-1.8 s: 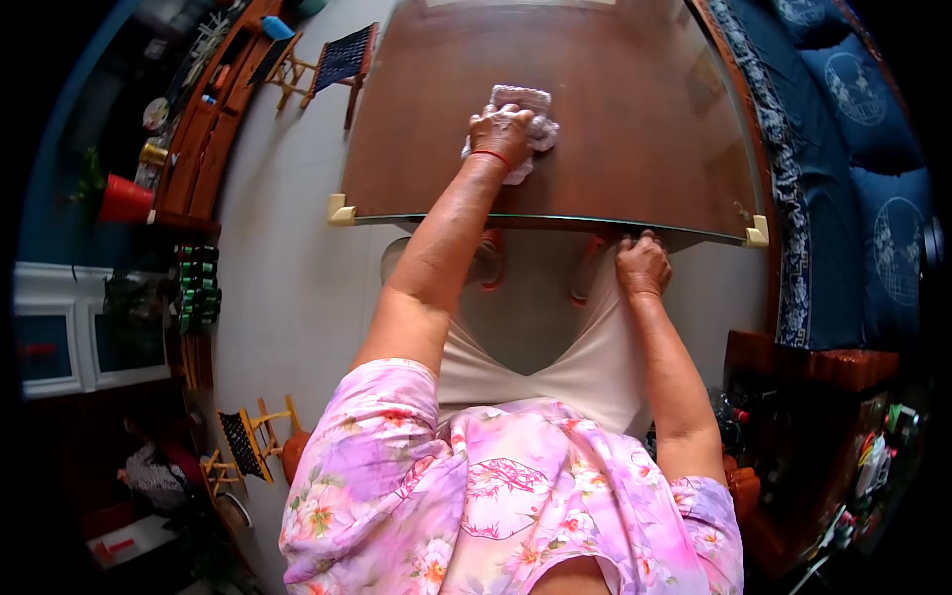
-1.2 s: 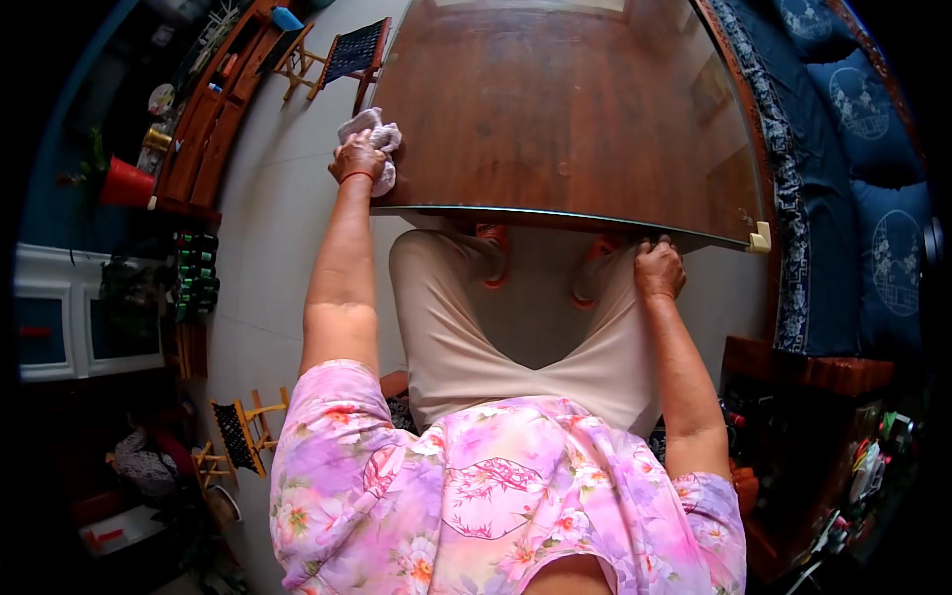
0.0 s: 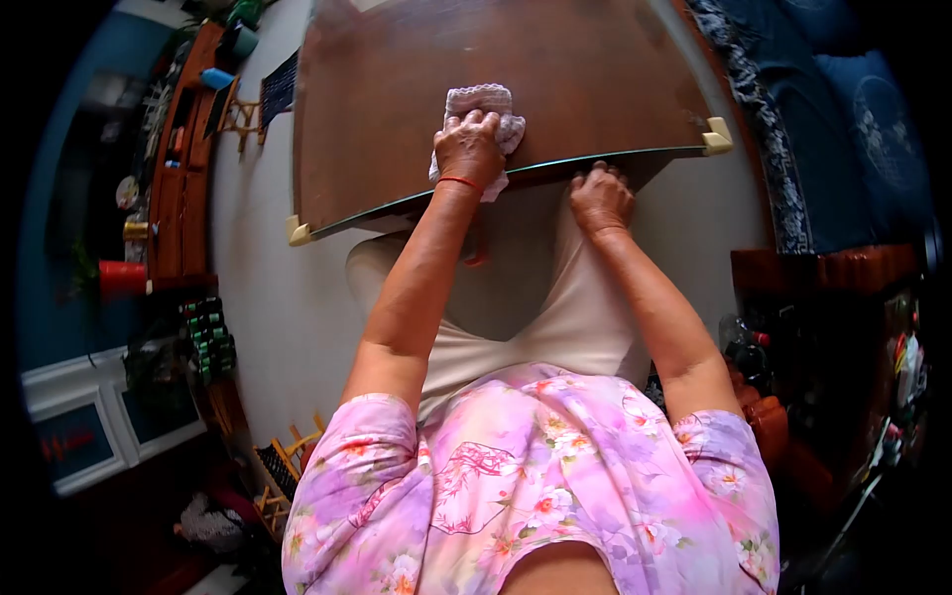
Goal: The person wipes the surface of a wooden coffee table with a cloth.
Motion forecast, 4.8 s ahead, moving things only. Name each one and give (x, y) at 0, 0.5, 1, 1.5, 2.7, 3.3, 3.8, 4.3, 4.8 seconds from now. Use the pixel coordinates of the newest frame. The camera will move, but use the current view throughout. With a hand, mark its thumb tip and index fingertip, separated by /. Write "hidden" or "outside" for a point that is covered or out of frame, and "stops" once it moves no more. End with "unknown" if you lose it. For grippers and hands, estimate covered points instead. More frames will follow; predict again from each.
pale pink cloth: (479, 134) (617, 118) (662, 120) (498, 133) (421, 152) (387, 161) (418, 142) (420, 144) (557, 93)
left hand: (490, 145)/(492, 122) (638, 134)/(638, 116) (671, 144)/(680, 131) (510, 146)/(514, 126) (447, 154)/(431, 125) (368, 242)/(368, 236) (374, 233)/(371, 228) stops
right hand: (580, 175)/(596, 174) (579, 168)/(591, 163) (576, 173)/(586, 168) (584, 173)/(604, 168) (596, 177)/(614, 177) (379, 196)/(381, 148) (373, 174)/(393, 142) (397, 182)/(399, 146) (534, 109)/(546, 81)

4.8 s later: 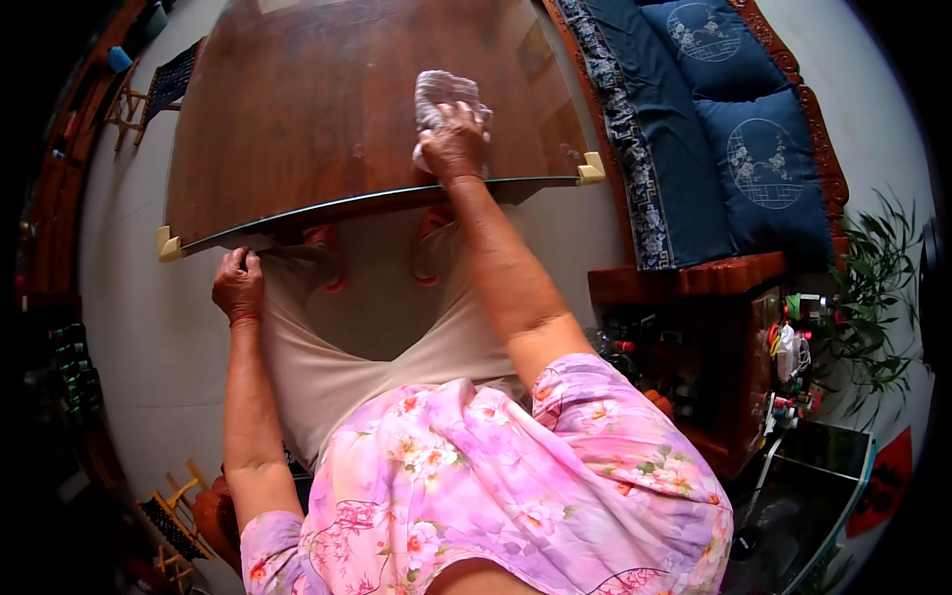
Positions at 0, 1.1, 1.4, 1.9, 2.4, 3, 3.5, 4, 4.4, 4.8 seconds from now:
pale pink cloth: (449, 119) (469, 99) (299, 144) (329, 140) (553, 109) (539, 111) (332, 119) (193, 163) (197, 152) (352, 75)
left hand: (249, 253)/(246, 249) (249, 256)/(246, 256) (247, 256)/(243, 258) (253, 257)/(249, 257) (255, 257)/(252, 255) (373, 270)/(374, 262) (389, 264)/(410, 242) (383, 245)/(399, 224) (385, 231)/(399, 216) (403, 237)/(415, 225)
right hand: (424, 132)/(440, 107) (449, 108)/(460, 81) (288, 171)/(278, 140) (321, 161)/(313, 137) (537, 112)/(548, 95) (531, 128)/(534, 106) (337, 145)/(324, 117) (197, 191)/(179, 173) (195, 181)/(181, 163) (339, 94)/(335, 70)

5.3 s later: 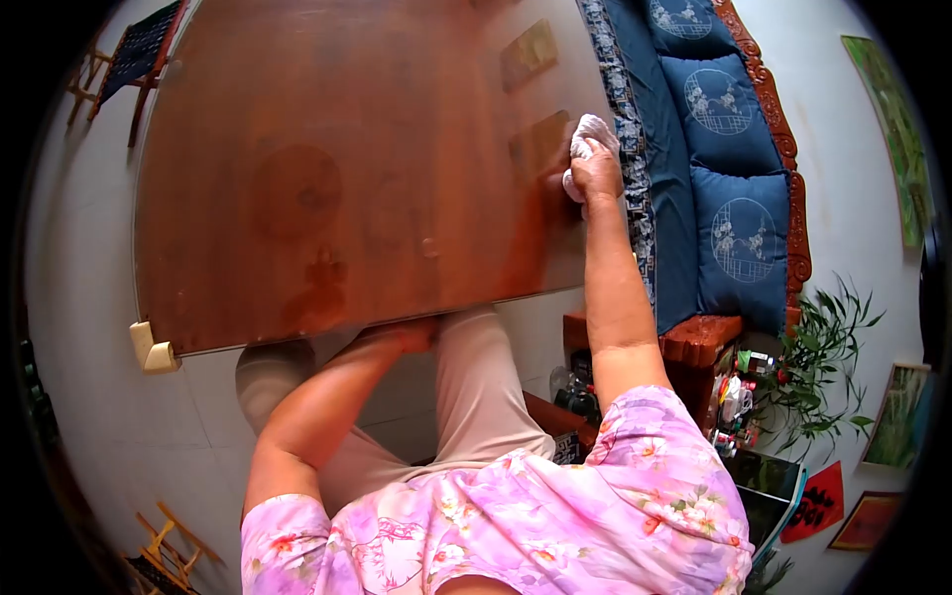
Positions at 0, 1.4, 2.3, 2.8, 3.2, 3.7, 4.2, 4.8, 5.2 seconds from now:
pale pink cloth: (592, 156) (604, 198) (574, 145) (573, 256) (558, 163) (537, 91) (536, 238) (527, 207) (513, 119)
left hand: (434, 328)/(438, 313) (440, 333)/(443, 321) (436, 328)/(444, 311) (432, 338)/(435, 320) (443, 337)/(466, 310) (435, 349)/(445, 323) (403, 392)/(398, 369) (311, 406)/(311, 395) (330, 372)/(326, 366)
right hand: (581, 157)/(588, 136) (587, 193)/(609, 171) (565, 147)/(571, 117) (566, 287)/(565, 247) (545, 173)/(547, 137) (524, 92)/(526, 63) (520, 255)/(517, 212) (512, 217)/(506, 181) (493, 122)/(494, 95)

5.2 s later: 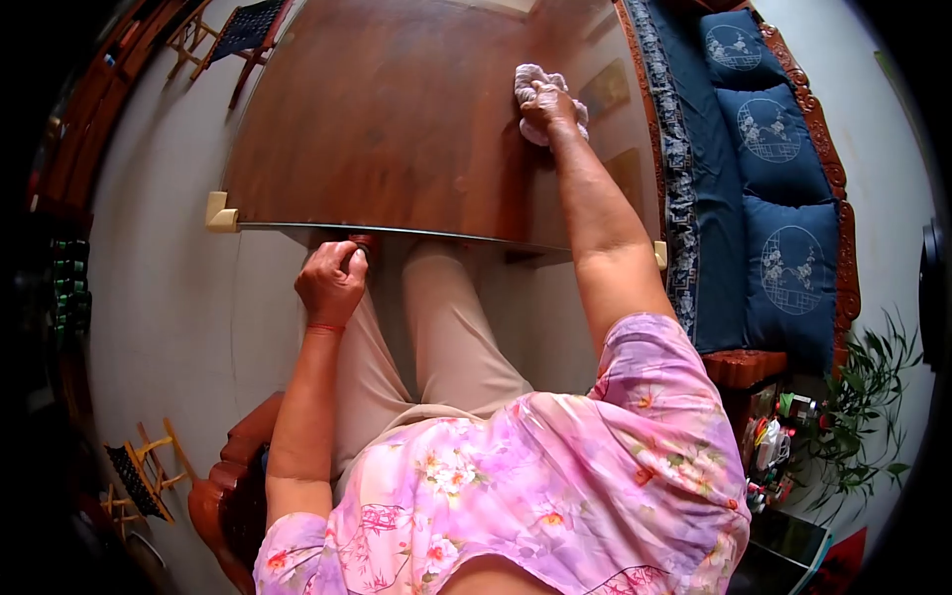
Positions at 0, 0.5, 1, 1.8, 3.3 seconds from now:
pale pink cloth: (547, 104) (538, 209) (525, 154) (507, 179) (478, 211)
left hand: (355, 254)/(354, 249) (356, 271)/(351, 265) (359, 266)/(353, 262) (349, 264)/(343, 263) (347, 268)/(342, 267)
right hand: (529, 104)/(533, 86) (521, 224)/(520, 189) (506, 163)/(508, 131) (486, 194)/(487, 162) (460, 231)/(456, 195)

